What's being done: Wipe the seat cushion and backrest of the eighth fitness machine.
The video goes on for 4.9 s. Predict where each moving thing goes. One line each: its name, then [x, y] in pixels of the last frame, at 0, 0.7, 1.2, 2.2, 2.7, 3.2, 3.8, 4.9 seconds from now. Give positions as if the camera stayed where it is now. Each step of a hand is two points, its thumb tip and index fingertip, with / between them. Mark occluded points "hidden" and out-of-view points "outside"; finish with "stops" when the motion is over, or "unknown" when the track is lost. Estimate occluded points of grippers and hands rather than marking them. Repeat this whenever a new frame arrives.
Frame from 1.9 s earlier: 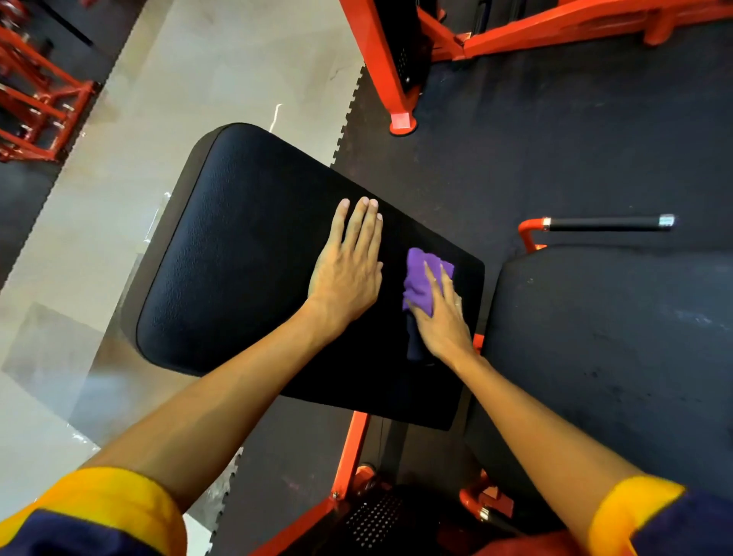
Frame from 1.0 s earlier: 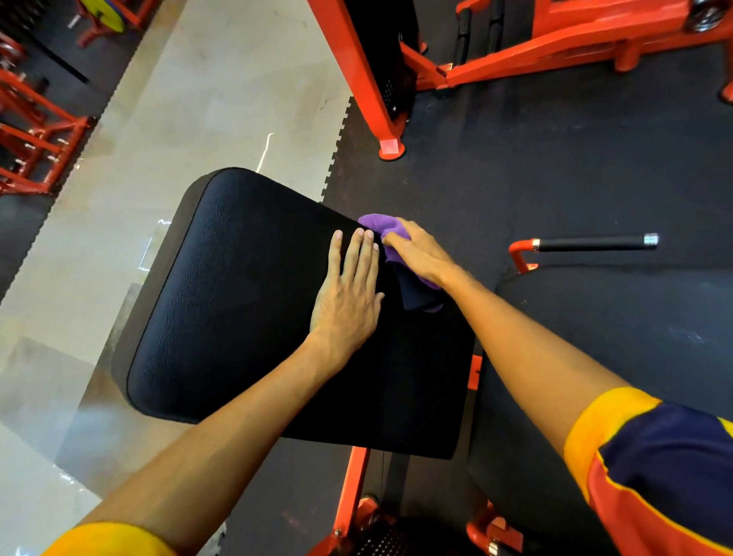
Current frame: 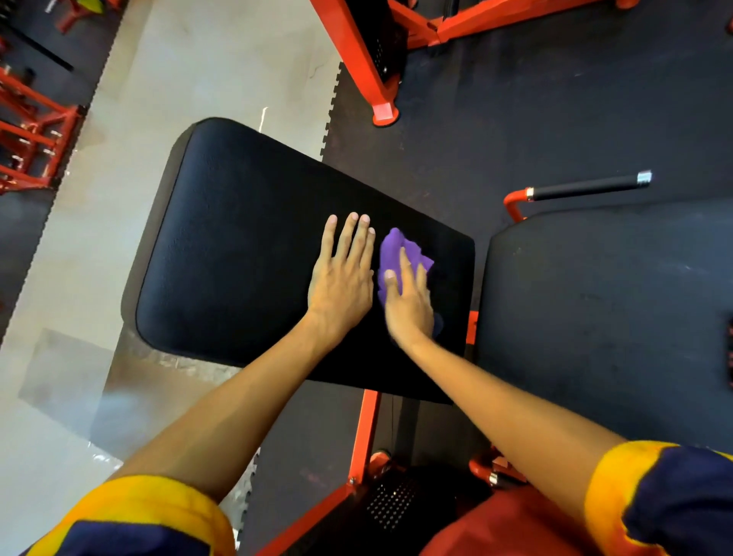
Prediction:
purple and navy cleaning cloth: [401, 264] [385, 348] [385, 370] [422, 374] [422, 371] [429, 346] [445, 368] [437, 344]
left hand: [375, 266]/[369, 221] [362, 343]/[360, 300] [367, 340]/[362, 296] [367, 336]/[363, 292] [389, 362]/[389, 324] [388, 362]/[391, 323] [390, 360]/[393, 321] [412, 307]/[407, 268]
right hand: [392, 270]/[405, 248] [366, 368]/[387, 327] [362, 399]/[386, 349] [396, 412]/[425, 350] [407, 403]/[429, 341] [412, 374]/[425, 330] [437, 356]/[459, 344] [430, 344]/[446, 319]

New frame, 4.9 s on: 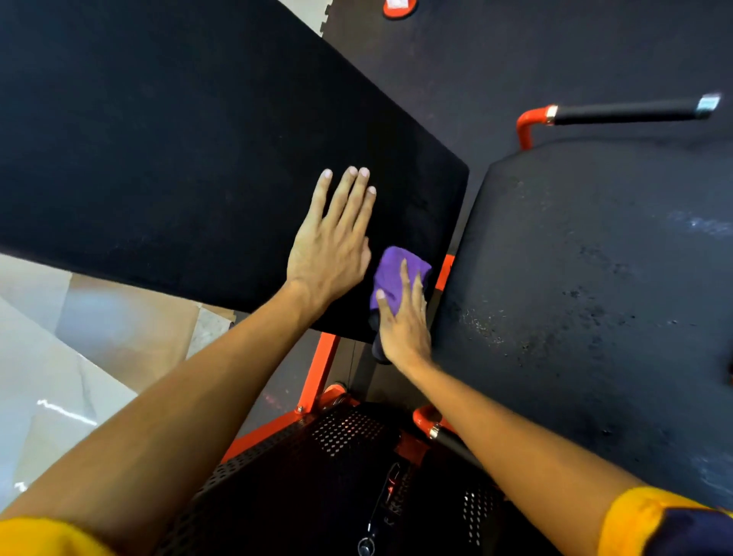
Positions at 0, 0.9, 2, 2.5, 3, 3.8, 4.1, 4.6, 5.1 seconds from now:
purple and navy cleaning cloth: [397, 284] [430, 236] [437, 206] [448, 171] [436, 149] [457, 166] [446, 198] [430, 194] [432, 189]
left hand: [369, 233]/[369, 180] [377, 233]/[375, 177] [383, 177]/[383, 121] [398, 137]/[393, 88] [408, 138]/[398, 88] [413, 142]/[405, 93] [416, 145]/[409, 97] [416, 152]/[416, 103] [403, 190]/[402, 146]
right hand: [388, 283]/[414, 257] [422, 224]/[444, 209] [420, 204]/[440, 186] [445, 151]/[455, 140] [439, 123]/[433, 132] [452, 150]/[470, 151] [439, 194]/[463, 188] [418, 186]/[444, 171] [409, 189]/[437, 168]

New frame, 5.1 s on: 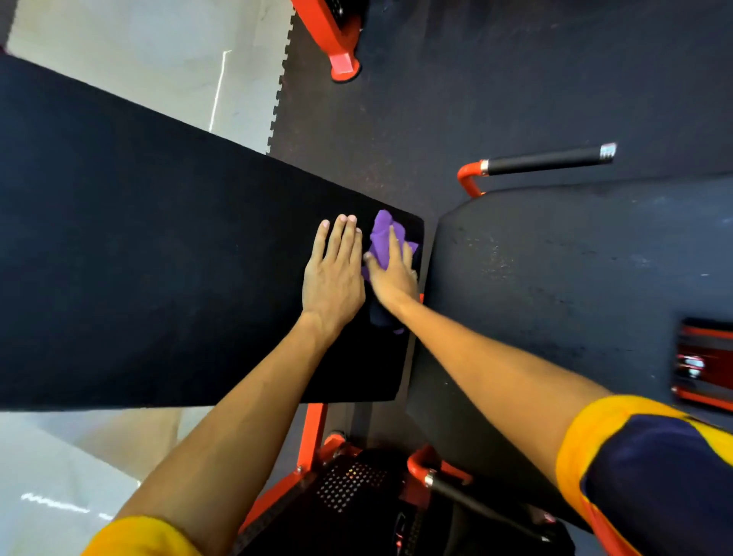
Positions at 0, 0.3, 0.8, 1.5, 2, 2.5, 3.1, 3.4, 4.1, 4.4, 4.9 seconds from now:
purple and navy cleaning cloth: [388, 250] [394, 306] [444, 406] [476, 421] [456, 386] [422, 392] [426, 393] [438, 345] [430, 353] [429, 337] [439, 294]
left hand: [359, 261]/[353, 223] [374, 324]/[363, 290] [423, 441]/[405, 430] [462, 469]/[446, 460] [430, 442]/[413, 429] [428, 440]/[412, 429] [431, 439]/[413, 429] [435, 439]/[412, 429] [445, 422]/[414, 410] [447, 398]/[412, 386] [448, 379]/[415, 371]
right hand: [368, 254]/[390, 230] [382, 317]/[391, 280] [441, 426]/[432, 381] [483, 477]/[450, 436] [469, 432]/[441, 402] [421, 425]/[403, 412] [435, 429]/[404, 412] [443, 376]/[417, 345] [424, 390]/[409, 358] [417, 351]/[403, 338] [430, 316]/[421, 299]

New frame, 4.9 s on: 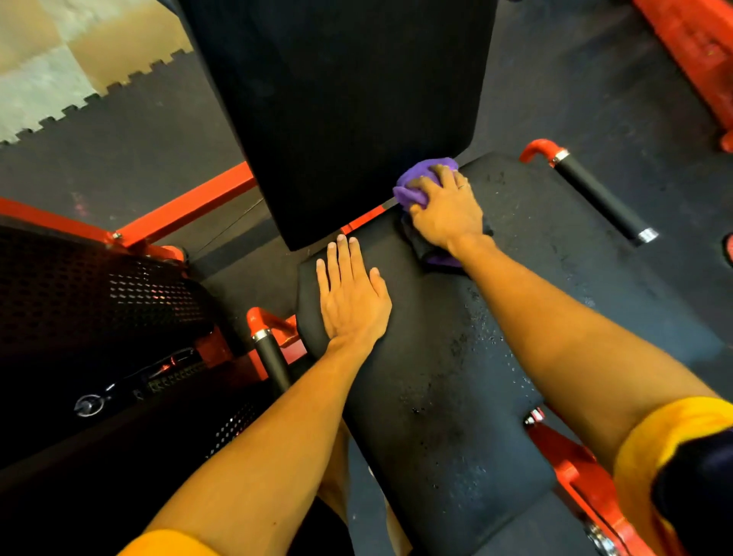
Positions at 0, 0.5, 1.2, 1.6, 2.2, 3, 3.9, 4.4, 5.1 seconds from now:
purple and navy cleaning cloth: [433, 204] [453, 216] [412, 218] [464, 229] [512, 220] [452, 190] [472, 189] [492, 201] [520, 169]
left hand: [369, 272]/[346, 241] [367, 271]/[346, 240] [367, 271]/[346, 240] [368, 273]/[347, 243] [425, 232]/[406, 202] [433, 223]/[405, 199] [435, 222]/[407, 198] [433, 221]/[416, 192] [483, 183]/[466, 161]
right hand: [407, 212]/[411, 194] [432, 222]/[433, 193] [384, 245]/[385, 214] [431, 239]/[437, 209] [478, 227]/[488, 200] [445, 208]/[435, 184] [450, 204]/[454, 172] [466, 216]/[476, 183] [494, 171]/[505, 153]

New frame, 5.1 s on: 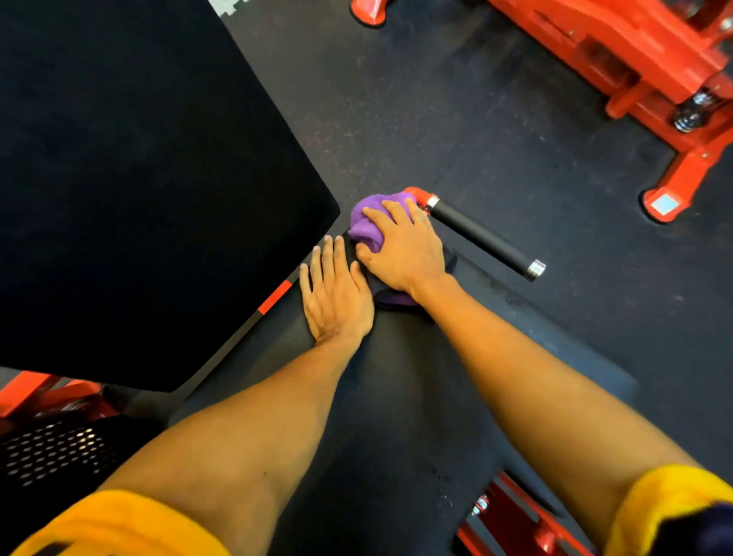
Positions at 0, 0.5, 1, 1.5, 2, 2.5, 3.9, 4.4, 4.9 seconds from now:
purple and navy cleaning cloth: [389, 235] [396, 236] [448, 259] [446, 255] [428, 321] [447, 341] [503, 300] [551, 339] [563, 338]
left hand: [351, 265]/[332, 240] [351, 266]/[333, 242] [348, 267]/[332, 243] [351, 266]/[333, 242] [355, 270]/[339, 242] [373, 317]/[364, 280] [456, 310]/[453, 274] stops
right hand: [360, 248]/[372, 219] [367, 253]/[383, 225] [427, 265]/[461, 244] [428, 275]/[450, 249] [401, 361]/[415, 310] [417, 378]/[432, 329] [473, 302]/[489, 272] [535, 321]/[559, 301] [530, 338]/[557, 307]

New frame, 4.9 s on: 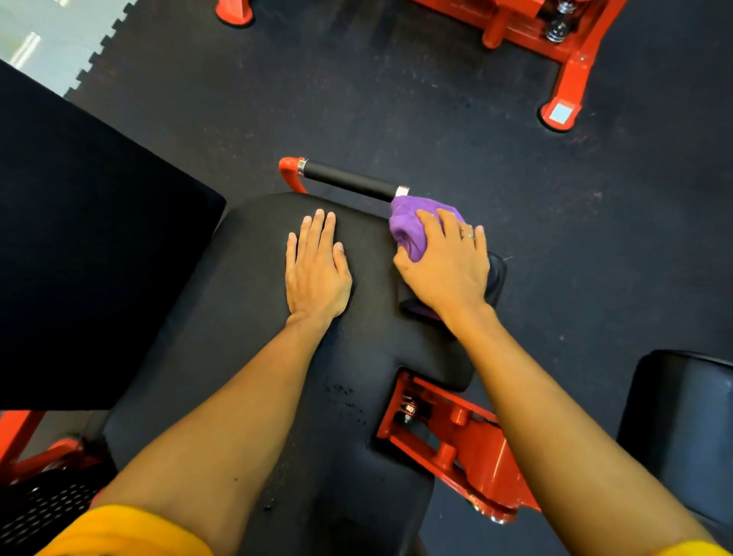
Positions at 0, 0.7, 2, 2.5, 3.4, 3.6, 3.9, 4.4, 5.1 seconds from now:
purple and navy cleaning cloth: [429, 243] [426, 254] [505, 283] [493, 295] [476, 334] [477, 331] [473, 325] [419, 312] [337, 367]
left hand: [333, 246]/[323, 216] [347, 267]/[338, 234] [437, 275]/[432, 239] [436, 276]/[433, 238] [434, 277]/[435, 240] [432, 276]/[434, 239] [406, 287]/[419, 253] [340, 314]/[350, 281] [284, 349]/[290, 317]
right hand: [398, 251]/[420, 219] [391, 284]/[406, 237] [464, 284]/[511, 260] [496, 268]/[507, 287] [515, 290]/[485, 320] [480, 300]/[497, 323] [455, 310]/[504, 314] [387, 344]/[412, 298] [317, 415]/[322, 361]

